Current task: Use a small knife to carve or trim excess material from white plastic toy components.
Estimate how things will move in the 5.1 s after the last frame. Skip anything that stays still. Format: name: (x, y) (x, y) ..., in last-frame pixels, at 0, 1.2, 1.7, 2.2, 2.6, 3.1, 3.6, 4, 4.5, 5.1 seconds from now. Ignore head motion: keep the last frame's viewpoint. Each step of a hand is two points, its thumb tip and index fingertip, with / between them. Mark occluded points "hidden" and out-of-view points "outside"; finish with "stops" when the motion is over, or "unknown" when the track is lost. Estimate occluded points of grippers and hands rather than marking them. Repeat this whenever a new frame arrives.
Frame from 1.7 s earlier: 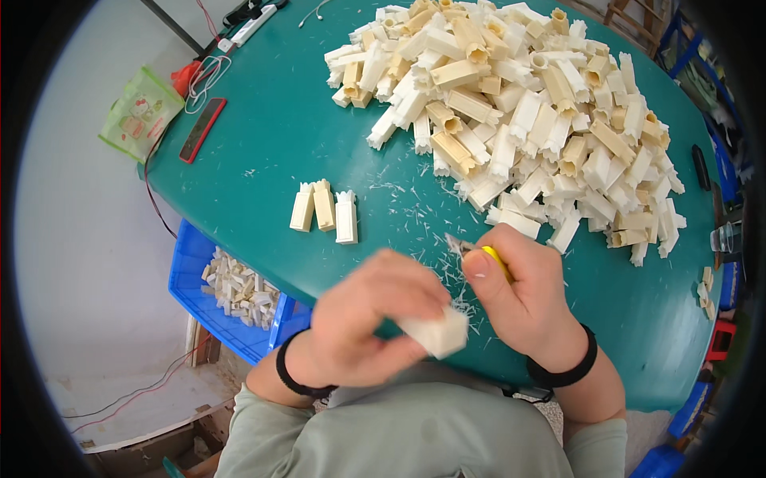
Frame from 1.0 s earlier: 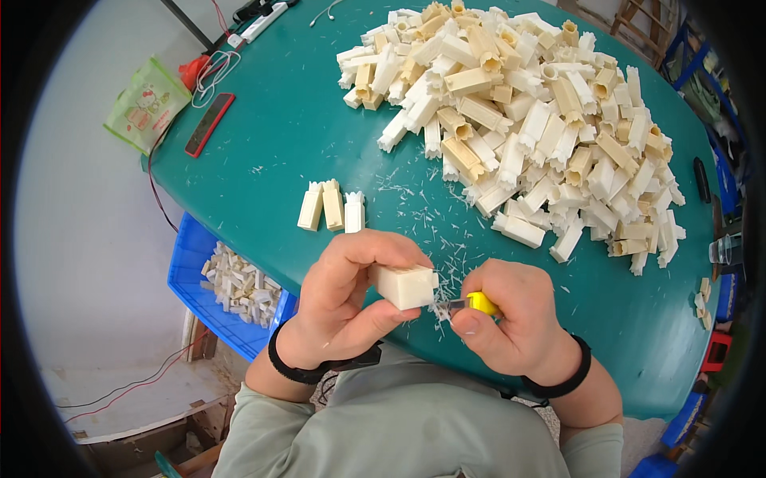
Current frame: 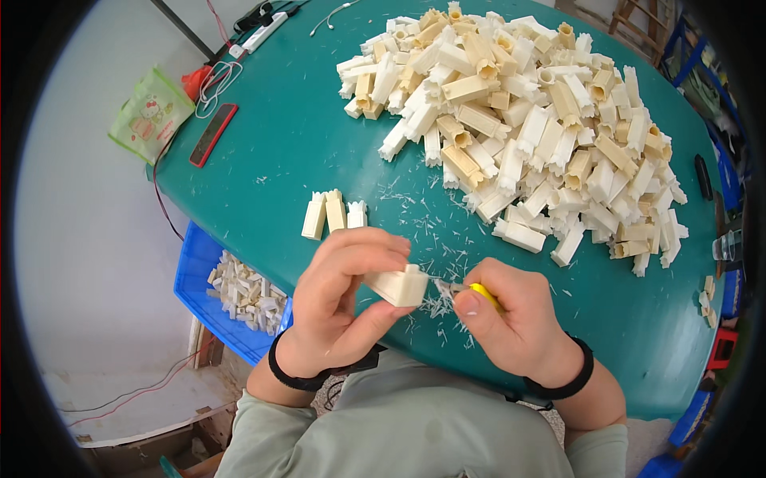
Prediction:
yellow utility knife: (478, 293) (500, 286) (482, 298) (474, 300) (477, 296) (493, 268) (513, 260) (512, 258) (502, 284) (485, 296)
ivory plastic toy part: (397, 284) (439, 288) (426, 252) (443, 239) (437, 239) (406, 234) (396, 227) (388, 222) (377, 215) (377, 215)
beige plastic toy part: (462, 165) (462, 165) (462, 165) (462, 165) (462, 165) (462, 165) (476, 163) (469, 212) (451, 270) (467, 238)
left hand: (412, 312)/(410, 265) (422, 321)/(414, 225) (404, 289)/(394, 256) (420, 289)/(414, 277) (417, 292)/(410, 286) (394, 234)/(389, 207) (447, 184)/(463, 167) (454, 233)/(455, 184) (443, 291)/(435, 238) (432, 287)/(429, 270)
right hand: (452, 302)/(478, 308) (450, 299)/(474, 285) (448, 316)/(472, 302) (445, 315)/(474, 309) (443, 308)/(478, 303) (472, 278)/(487, 288) (495, 268)/(496, 279) (495, 267)/(497, 275) (468, 300)/(482, 281) (455, 309)/(478, 300)

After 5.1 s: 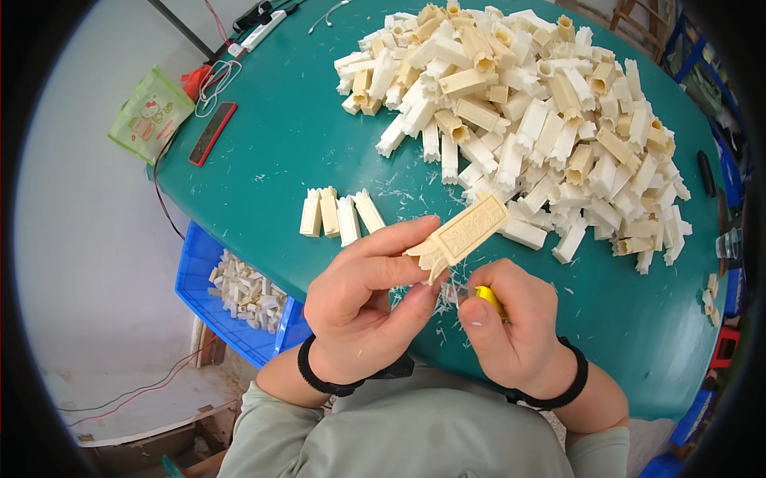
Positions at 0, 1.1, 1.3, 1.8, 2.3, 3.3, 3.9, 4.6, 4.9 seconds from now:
yellow utility knife: (482, 295) (498, 284) (530, 257) (503, 281) (476, 294) (474, 300) (483, 278) (477, 299) (491, 264)
beige plastic toy part: (461, 235) (443, 240) (463, 264) (430, 267) (394, 278) (401, 282) (437, 347) (402, 303) (413, 297)
left hand: (428, 286)/(423, 269) (423, 289)/(410, 275) (436, 308)/(426, 293) (443, 303)/(448, 243) (426, 296)/(391, 257) (418, 301)/(391, 264) (446, 355)/(447, 331) (425, 326)/(409, 286) (426, 348)/(423, 276)
right hand: (451, 309)/(476, 300) (456, 309)/(478, 291) (491, 261)/(488, 249) (463, 299)/(478, 261) (449, 305)/(474, 302) (439, 312)/(476, 309) (449, 296)/(490, 298) (440, 318)/(481, 304) (465, 273)/(491, 282)

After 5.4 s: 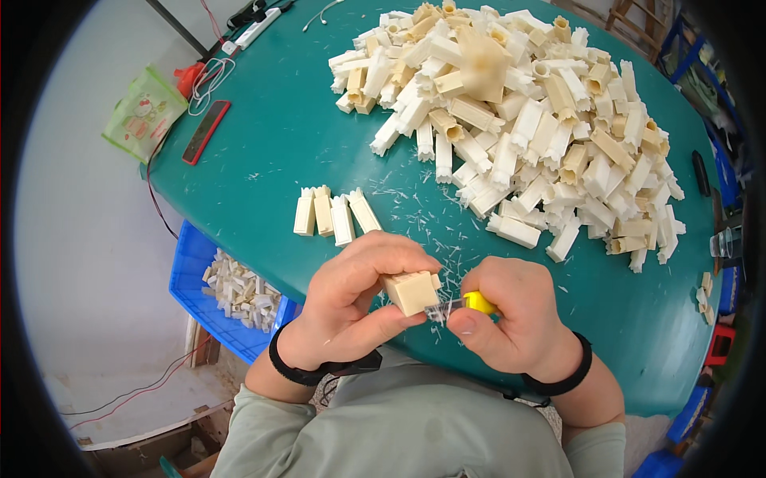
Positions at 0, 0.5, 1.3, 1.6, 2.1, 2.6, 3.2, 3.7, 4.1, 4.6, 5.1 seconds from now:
yellow utility knife: (474, 301) (474, 307) (471, 306) (483, 279) (478, 283) (476, 264) (496, 246) (518, 262) (501, 290) (489, 293) (483, 294)
beige plastic toy part: (410, 290) (405, 294) (397, 298) (403, 323) (383, 300) (384, 233) (375, 254) hidden hidden hidden hidden
beige plastic toy part: (445, 125) (445, 125) (445, 125) (445, 125) (445, 125) (445, 125) (449, 178) (451, 228) (453, 268) (464, 232) (456, 226)
left hand: (427, 321)/(416, 259) (410, 323)/(409, 278) (404, 327)/(401, 277) (410, 357)/(411, 309) (402, 336)/(403, 279) (394, 256)/(396, 223) (428, 142)/(447, 124) (439, 231)/(425, 185) (432, 278)/(423, 238) (432, 286)/(425, 273) (429, 287)/(422, 278)
right hand: (438, 322)/(478, 306) (434, 329)/(478, 305) (435, 326)/(478, 306) (444, 308)/(488, 292) (453, 293)/(479, 302) (459, 274)/(481, 291) (487, 256)/(495, 276) (473, 279)/(490, 254) (452, 310)/(469, 275) (451, 310)/(476, 292) (444, 309)/(475, 295)

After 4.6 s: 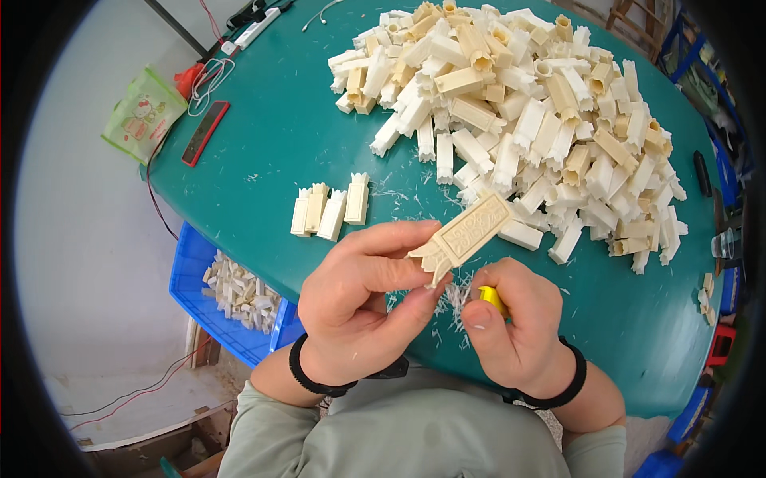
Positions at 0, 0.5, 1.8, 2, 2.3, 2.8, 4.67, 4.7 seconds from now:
yellow utility knife: (490, 298) (484, 298) (486, 294) (481, 295) (479, 298) (484, 292) (472, 308) (471, 309)
beige plastic toy part: (464, 235) (456, 230) (410, 277) (401, 283) (396, 284) (406, 297) (392, 298) (391, 301)
left hand: (432, 290)/(425, 277) (429, 291)/(421, 282) (415, 296)/(409, 245) (415, 300)/(405, 252) (421, 303)/(391, 256) (429, 315)/(402, 282) (412, 319)/(394, 274) (412, 322)/(394, 276)
right hand: (451, 315)/(476, 296) (444, 314)/(475, 299) (451, 313)/(470, 288) (446, 310)/(471, 296) (442, 314)/(473, 297) (446, 308)/(483, 305) (434, 322)/(478, 312) (433, 323)/(477, 313)

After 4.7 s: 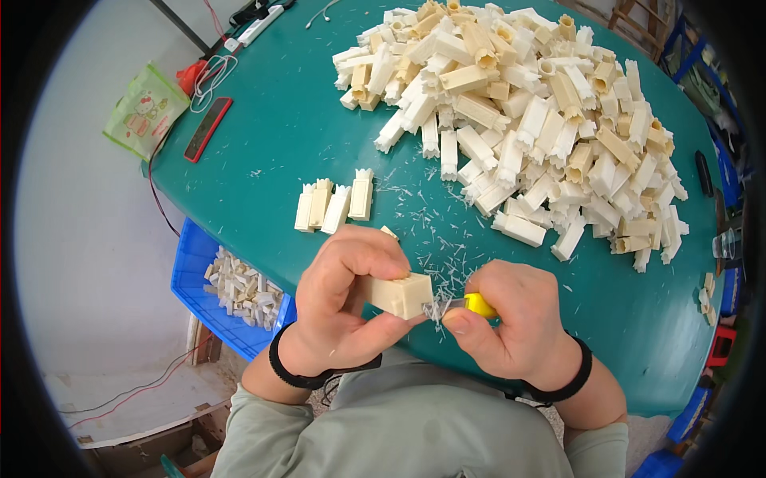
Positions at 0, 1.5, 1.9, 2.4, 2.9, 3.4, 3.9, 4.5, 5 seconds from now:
yellow utility knife: (476, 304) (468, 320) (468, 314) (487, 273) (474, 312) (471, 312) (499, 266) (491, 251) (512, 270)
beige plastic toy part: (397, 294) (386, 311) (388, 322) (399, 286) (395, 293) (399, 307) (397, 329) (432, 290) (410, 278)
left hand: (417, 316)/(400, 269) (406, 339)/(389, 289) (408, 347)/(393, 300) (420, 337)/(418, 269) (422, 313)/(398, 273) (418, 331)/(400, 284) (414, 365)/(407, 310) (432, 321)/(445, 294) (414, 306)/(398, 269)
right hand: (439, 318)/(482, 307) (431, 339)/(473, 318) (434, 333)/(475, 312) (463, 285)/(488, 292) (439, 335)/(476, 311) (436, 333)/(477, 308) (465, 272)/(498, 282) (487, 249)/(495, 272) (465, 308)/(480, 267)

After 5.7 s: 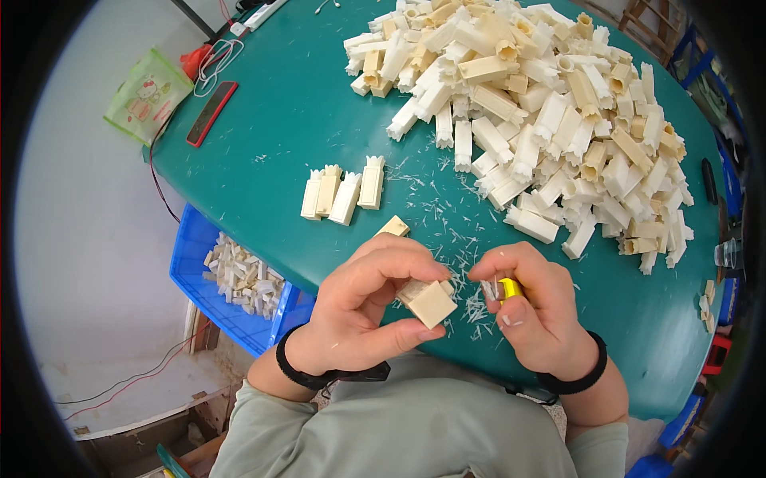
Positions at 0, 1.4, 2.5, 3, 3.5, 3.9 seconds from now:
yellow utility knife: (507, 289) (506, 280) (509, 292) (525, 259) (544, 248) (554, 231)
beige plastic toy part: (426, 300) (415, 287) (448, 318) (350, 190) hidden hidden
left hand: (432, 334)/(442, 273) (437, 320)/(415, 271) (444, 334)/(462, 257) (367, 206)/(347, 161) (307, 204)/(295, 163) (183, 224)/(174, 217)
right hand: (478, 316)/(480, 276) (462, 300)/(485, 280) (451, 319)/(474, 283) (482, 264)/(495, 257) (507, 245)/(512, 251) (528, 224)/(527, 231)

